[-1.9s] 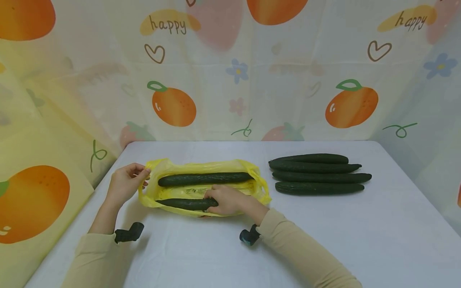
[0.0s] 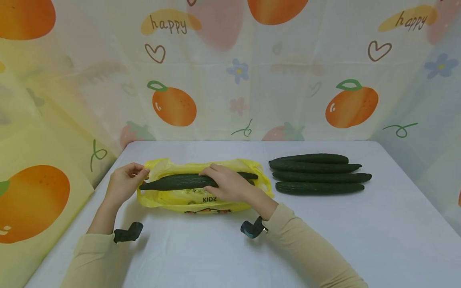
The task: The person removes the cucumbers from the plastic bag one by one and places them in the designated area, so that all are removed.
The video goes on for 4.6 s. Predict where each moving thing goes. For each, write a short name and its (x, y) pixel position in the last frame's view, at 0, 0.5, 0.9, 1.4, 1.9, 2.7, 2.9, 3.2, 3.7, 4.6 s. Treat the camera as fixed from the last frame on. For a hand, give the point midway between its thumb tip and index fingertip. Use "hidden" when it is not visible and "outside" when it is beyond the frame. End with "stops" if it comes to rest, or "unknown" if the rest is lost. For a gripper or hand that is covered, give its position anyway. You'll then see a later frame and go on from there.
long dark green cucumber: (197, 182) (198, 183) (205, 181) (222, 177) (238, 176) (263, 177) (271, 177) (282, 178) (300, 181) (330, 188)
right hand: (198, 182) (198, 182) (206, 181) (220, 178) (234, 176) (260, 177) (268, 178) (280, 179) (297, 182) (331, 191)

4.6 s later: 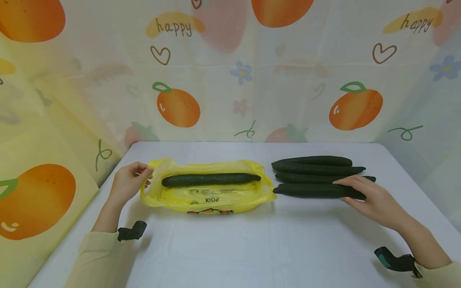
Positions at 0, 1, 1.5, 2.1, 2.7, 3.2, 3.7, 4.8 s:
long dark green cucumber: (333, 190) (334, 198) stops
right hand: (334, 193) (333, 198) (330, 201) (331, 201) (333, 201) (331, 195) (323, 190) (286, 175)

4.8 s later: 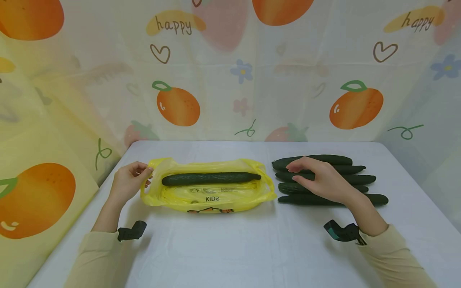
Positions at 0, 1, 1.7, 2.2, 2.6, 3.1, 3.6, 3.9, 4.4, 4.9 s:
right hand: (287, 174) (247, 175) (222, 173) (212, 173) (209, 172) (208, 173) (209, 173) (208, 173) (207, 175) (207, 178)

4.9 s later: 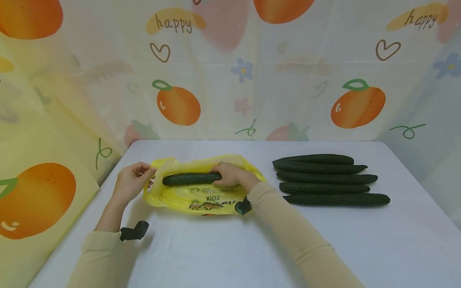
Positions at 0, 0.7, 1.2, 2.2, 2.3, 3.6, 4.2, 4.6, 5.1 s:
long dark green cucumber: (212, 178) (212, 178) (210, 174) (201, 174) (199, 173) (224, 173) (255, 173) (277, 178) (300, 186)
right hand: (207, 178) (208, 177) (208, 174) (200, 175) (199, 175) (221, 174) (248, 174) (269, 178) (290, 187)

